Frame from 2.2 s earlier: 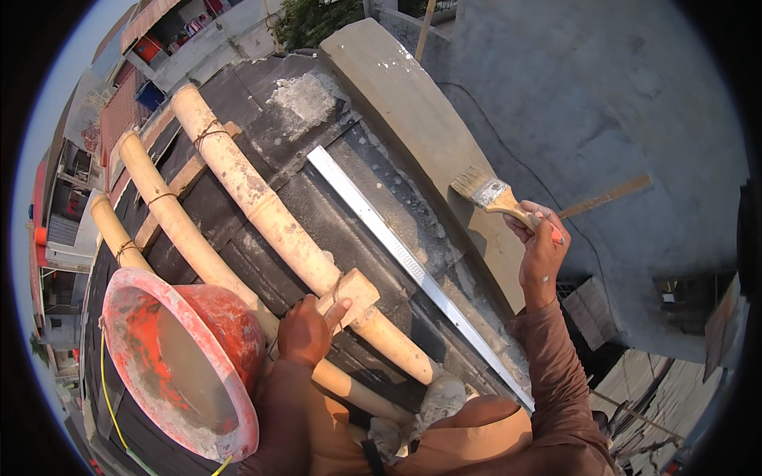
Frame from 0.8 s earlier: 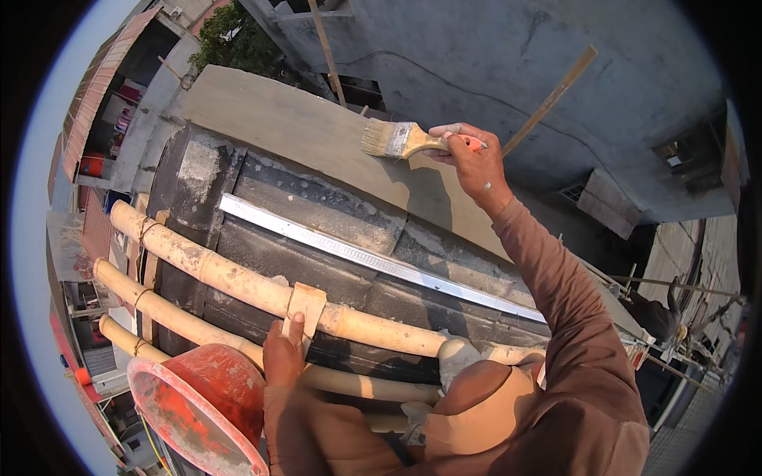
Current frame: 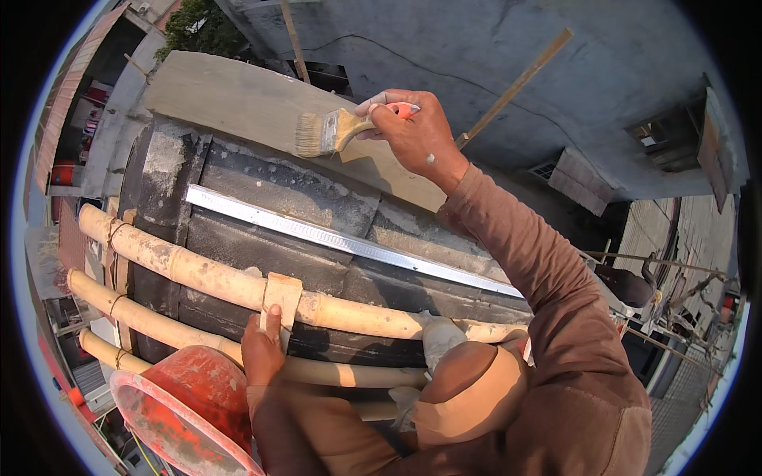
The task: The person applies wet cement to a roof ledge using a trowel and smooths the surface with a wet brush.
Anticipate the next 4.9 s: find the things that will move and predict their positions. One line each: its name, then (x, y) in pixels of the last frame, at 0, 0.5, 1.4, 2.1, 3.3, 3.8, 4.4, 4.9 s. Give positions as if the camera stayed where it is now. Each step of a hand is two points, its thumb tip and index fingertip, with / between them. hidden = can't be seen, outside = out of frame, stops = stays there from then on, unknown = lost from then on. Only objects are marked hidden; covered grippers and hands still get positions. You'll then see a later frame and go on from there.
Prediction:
wooden paintbrush with orange handle tip: (345, 126) (447, 183) (507, 129) (560, 190) (432, 150) (516, 156) (247, 26) (348, 82)
right hand: (380, 111)/(367, 119) (460, 176)/(464, 183) (535, 119)/(528, 123) (554, 168)/(561, 177) (453, 145)/(451, 159) (554, 161)/(533, 159) (283, 10)/(267, 17) (392, 59)/(367, 68)

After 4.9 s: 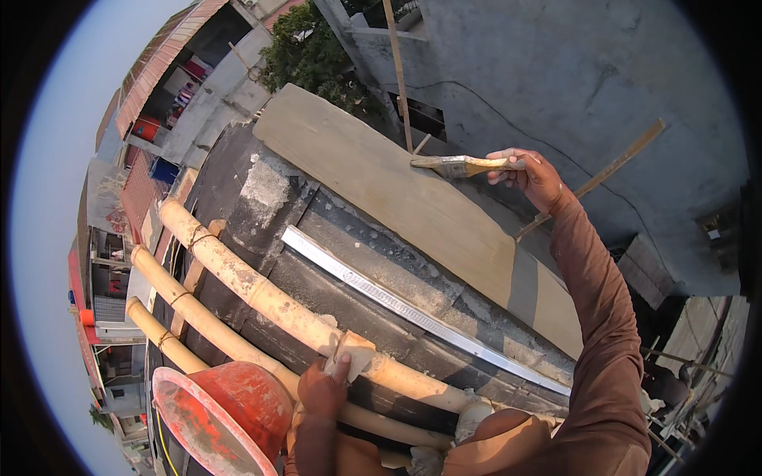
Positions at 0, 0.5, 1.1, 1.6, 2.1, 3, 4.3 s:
wooden paintbrush with orange handle tip: (469, 165) (381, 91) (571, 214) (578, 287) (620, 345) (579, 333) (568, 297)
left hand: (349, 355)/(328, 360) (345, 346)/(328, 356) (328, 348)/(320, 357) (320, 343)/(314, 358) (318, 338)/(317, 350) (313, 341)/(296, 344) (329, 346)/(322, 362)
right hand: (515, 155)/(489, 155) (418, 83)/(399, 88) (599, 202)/(589, 215) (600, 265)/(601, 275) (628, 338)/(624, 348) (580, 340)/(580, 342) (596, 303)/(580, 303)

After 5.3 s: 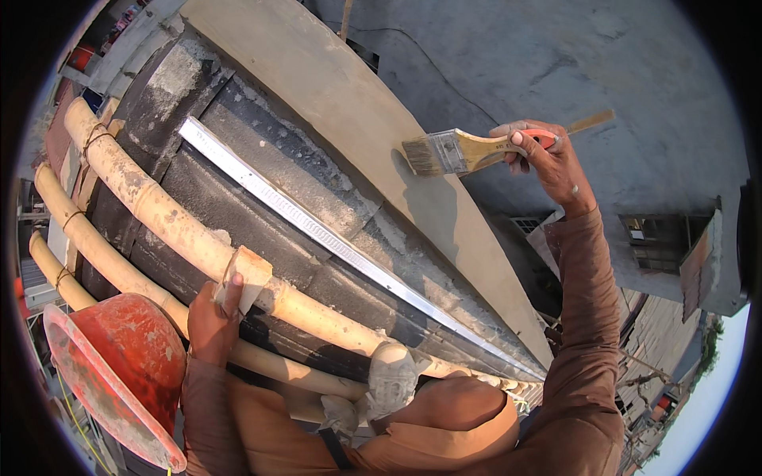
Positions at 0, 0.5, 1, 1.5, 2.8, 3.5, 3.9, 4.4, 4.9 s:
wooden paintbrush with orange handle tip: (469, 150) (413, 112) (396, 79) (343, 57) outside outside outside outside outside
left hand: (240, 274)/(228, 292) (245, 278)/(227, 290) (249, 281)/(232, 297) stops
right hand: (512, 129)/(496, 134) (461, 73)/(444, 90) (441, 36)/(427, 57) outside/(382, 27) outside outside outside outside outside

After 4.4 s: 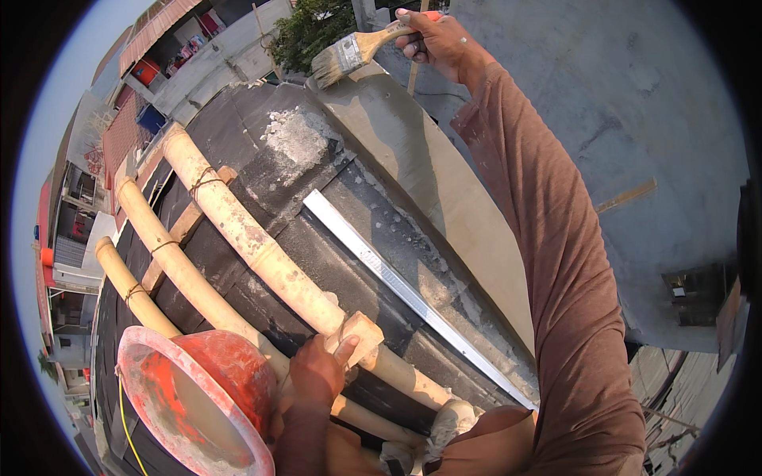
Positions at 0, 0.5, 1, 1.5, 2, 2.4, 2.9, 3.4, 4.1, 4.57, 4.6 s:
wooden paintbrush with orange handle tip: (366, 46) (473, 48) (402, 74) (533, 236) (491, 194) (584, 293) (521, 246) (605, 325) (598, 312) (552, 262) (553, 259)
left hand: (354, 342)/(326, 344) (349, 341)/(324, 349) (344, 341)/(321, 344) (331, 338)/(309, 343) (325, 330)/(309, 346) (318, 329)/(301, 350) (313, 323)/(298, 339) (306, 321)/(295, 341) (311, 319)/(298, 338) (352, 329)/(320, 327) (357, 331)/(324, 328)
right hand: (419, 10)/(410, 23) (510, 68)/(489, 58) (434, 93)/(417, 82) (565, 246)/(546, 234) (519, 214)/(499, 199) (593, 316)/(584, 302) (550, 266)/(534, 255) (608, 343)/(604, 332) (601, 297)/(603, 303) (557, 242)/(556, 259) (560, 238)/(558, 256)

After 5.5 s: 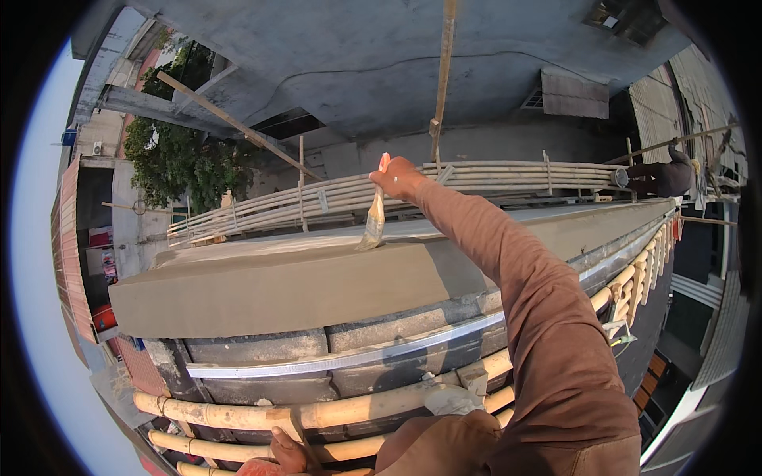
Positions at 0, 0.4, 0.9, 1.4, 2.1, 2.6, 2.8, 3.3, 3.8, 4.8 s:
wooden paintbrush with orange handle tip: (376, 212) (417, 204) (219, 224) (387, 165) (431, 260) (212, 375) (206, 348) (299, 371) (400, 323) (338, 356)
left hand: (273, 429)/(291, 430) (282, 428)/(295, 436) (289, 426)/(297, 430) (292, 422)/(302, 432) (293, 417)/(295, 424) stops
right hand: (374, 171)/(386, 173) (397, 175)/(413, 172) (229, 174)/(237, 184) (414, 138)/(407, 141) (464, 253)/(454, 245) (255, 387)/(230, 386) (252, 367)/(227, 364) (344, 391)/(319, 387) (437, 352)/(419, 345) (378, 377)/(364, 359)

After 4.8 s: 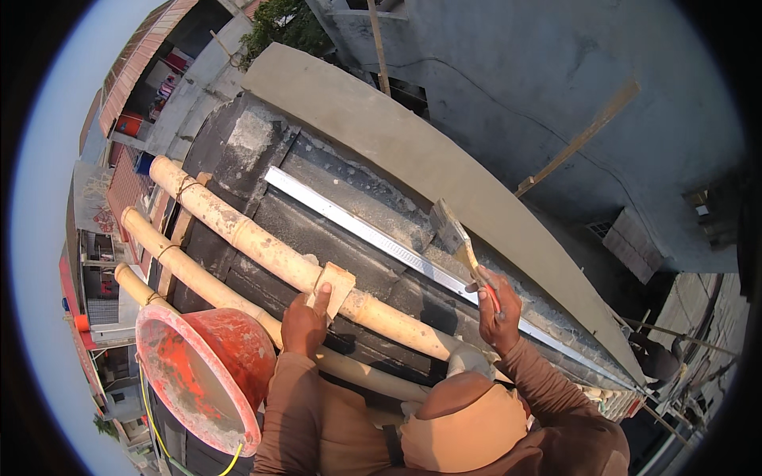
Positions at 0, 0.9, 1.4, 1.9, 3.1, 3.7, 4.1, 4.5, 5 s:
wooden paintbrush with orange handle tip: (463, 250) (355, 34) (344, 51) (433, 103) (499, 179) (571, 218) (579, 263) (556, 210) (635, 320)
left hand: (328, 284)/(315, 298) (337, 292)/(320, 305) (334, 292)/(321, 305) (330, 287)/(316, 307) (312, 282)/(308, 301) (305, 284)/(302, 302) (300, 283)/(296, 299) stops
right hand: (485, 286)/(483, 266) (370, 43)/(371, 40) (366, 59)/(362, 52) (454, 114)/(444, 105) (524, 195)/(515, 188) (587, 233)/(580, 221) (597, 271)/(589, 262) (576, 226)/(566, 215) (637, 325)/(636, 316)

